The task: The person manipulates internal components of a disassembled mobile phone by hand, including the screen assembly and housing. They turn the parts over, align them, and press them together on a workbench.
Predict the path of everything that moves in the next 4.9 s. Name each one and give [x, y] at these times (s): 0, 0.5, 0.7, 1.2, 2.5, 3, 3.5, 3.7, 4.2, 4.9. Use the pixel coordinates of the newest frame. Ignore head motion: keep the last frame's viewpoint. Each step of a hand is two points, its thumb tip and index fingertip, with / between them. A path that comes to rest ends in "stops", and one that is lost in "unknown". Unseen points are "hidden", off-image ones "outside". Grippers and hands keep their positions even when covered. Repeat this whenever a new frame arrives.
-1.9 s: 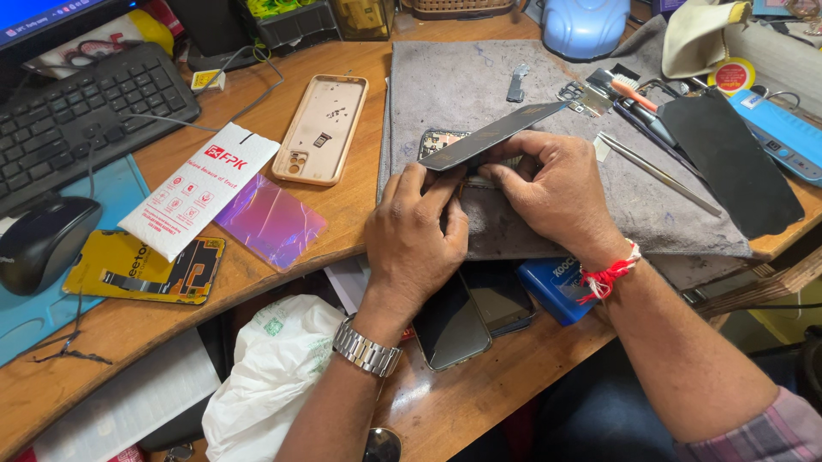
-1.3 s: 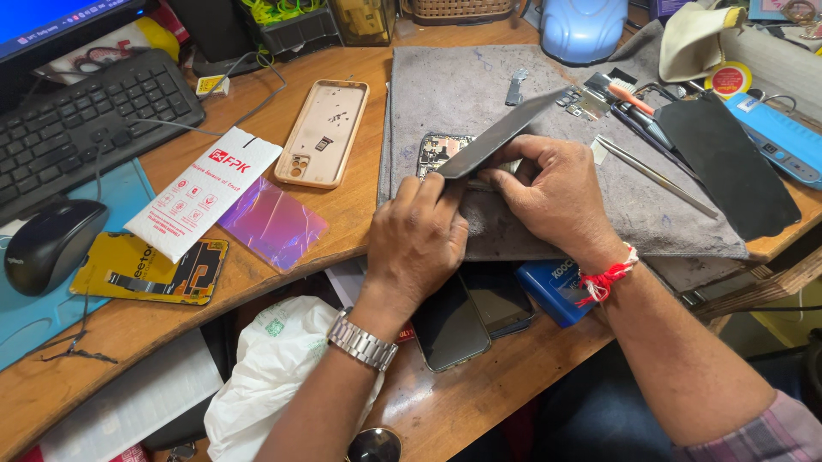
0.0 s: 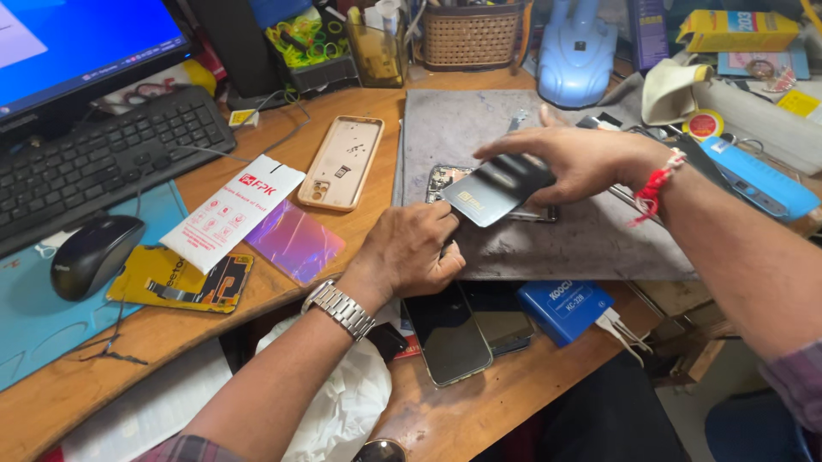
dark phone screen assembly: [498, 187] [513, 185] [523, 185] [536, 196] [515, 183] [522, 188] [525, 200] [530, 194] stops
left hand: [456, 250]/[437, 241] [457, 249]/[461, 206] [464, 250]/[462, 207] [456, 234]/[464, 189] [465, 237]/[458, 231] [463, 240]/[449, 232] [443, 203]/[446, 197] [464, 203]/[446, 202] [469, 201]/[445, 194] [467, 202]/[445, 203]
right hand: [531, 209]/[473, 149] [509, 221]/[503, 175] [489, 239]/[473, 200] [490, 244]/[490, 207] [492, 220]/[469, 199] [472, 221]/[480, 216] [491, 230]/[468, 204] [492, 231]/[471, 208] [490, 244]/[473, 206] [487, 244]/[472, 205]

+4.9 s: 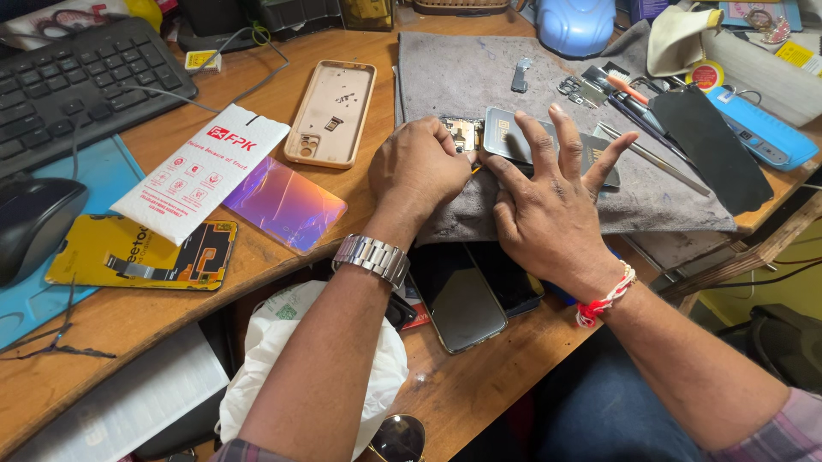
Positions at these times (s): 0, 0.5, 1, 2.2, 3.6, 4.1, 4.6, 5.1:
left hand: [474, 157]/[448, 159] [470, 158]/[448, 160] [470, 157]/[448, 159] [470, 160]/[450, 162] [474, 163]/[452, 165] [478, 163]/[455, 167] [463, 157]/[448, 158] [450, 154]/[437, 142]
right hand: [499, 204]/[483, 159] [501, 206]/[486, 156] [502, 205]/[490, 156] [500, 206]/[490, 157] [505, 211]/[489, 163] [506, 209]/[487, 162] [503, 199]/[493, 158] [515, 198]/[489, 179]

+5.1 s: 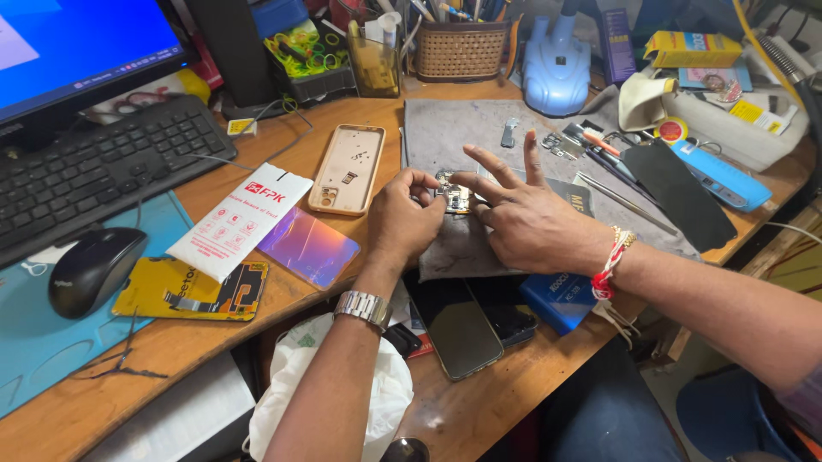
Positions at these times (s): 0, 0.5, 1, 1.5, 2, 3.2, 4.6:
dark phone screen assembly: [533, 196] [540, 191] [541, 193] [541, 194] [541, 195] [543, 191] [550, 139]
left hand: [444, 198]/[433, 188] [434, 197]/[435, 189] [431, 197]/[436, 189] [431, 197]/[434, 190] [433, 198]/[435, 191] [443, 204]/[442, 195] [470, 173]/[469, 167]
right hand: [499, 233]/[478, 218] [505, 230]/[474, 203] [507, 234]/[474, 203] [502, 231]/[481, 204] [501, 229]/[489, 207] [492, 224]/[479, 201] [542, 164]/[538, 146]

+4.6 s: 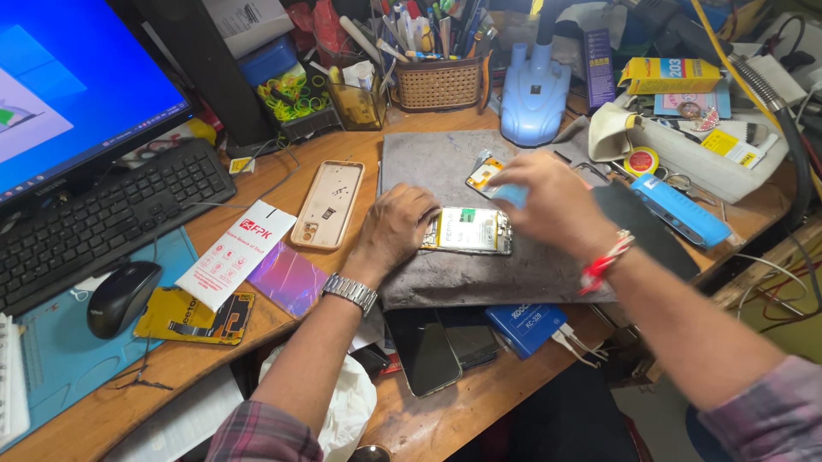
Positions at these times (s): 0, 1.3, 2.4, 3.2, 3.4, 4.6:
dark phone screen assembly: [503, 184] [520, 187] [465, 199] [467, 219] [471, 220] [474, 214]
left hand: [434, 214]/[434, 208] [422, 215]/[416, 192] [403, 184]/[431, 175] [432, 241]/[433, 243] [435, 241]/[441, 235] [432, 237]/[436, 235]
right hand: [496, 207]/[493, 190] [522, 196]/[537, 163] [468, 235]/[475, 204] [467, 244]/[444, 227] [462, 254]/[451, 232] [489, 227]/[482, 197]

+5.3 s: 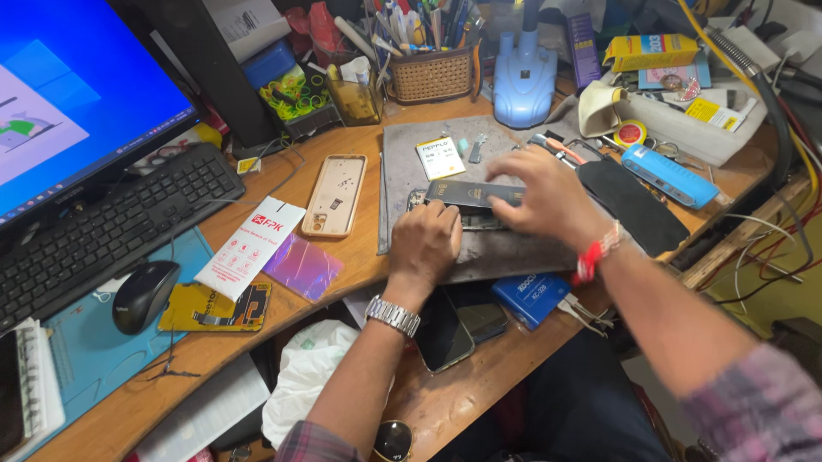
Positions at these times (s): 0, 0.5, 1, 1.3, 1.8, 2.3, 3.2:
left hand: [459, 218]/[452, 219] [453, 226]/[455, 223] [455, 227]/[457, 218] [453, 227]/[457, 215] [444, 219]/[443, 212] [439, 224]/[439, 214] [436, 241]/[425, 225]
right hand: [490, 201]/[491, 178] [478, 240]/[462, 202] [475, 240]/[463, 210] [487, 221]/[484, 188] [495, 204]/[491, 196] [468, 221]/[460, 214] [469, 229]/[466, 221]

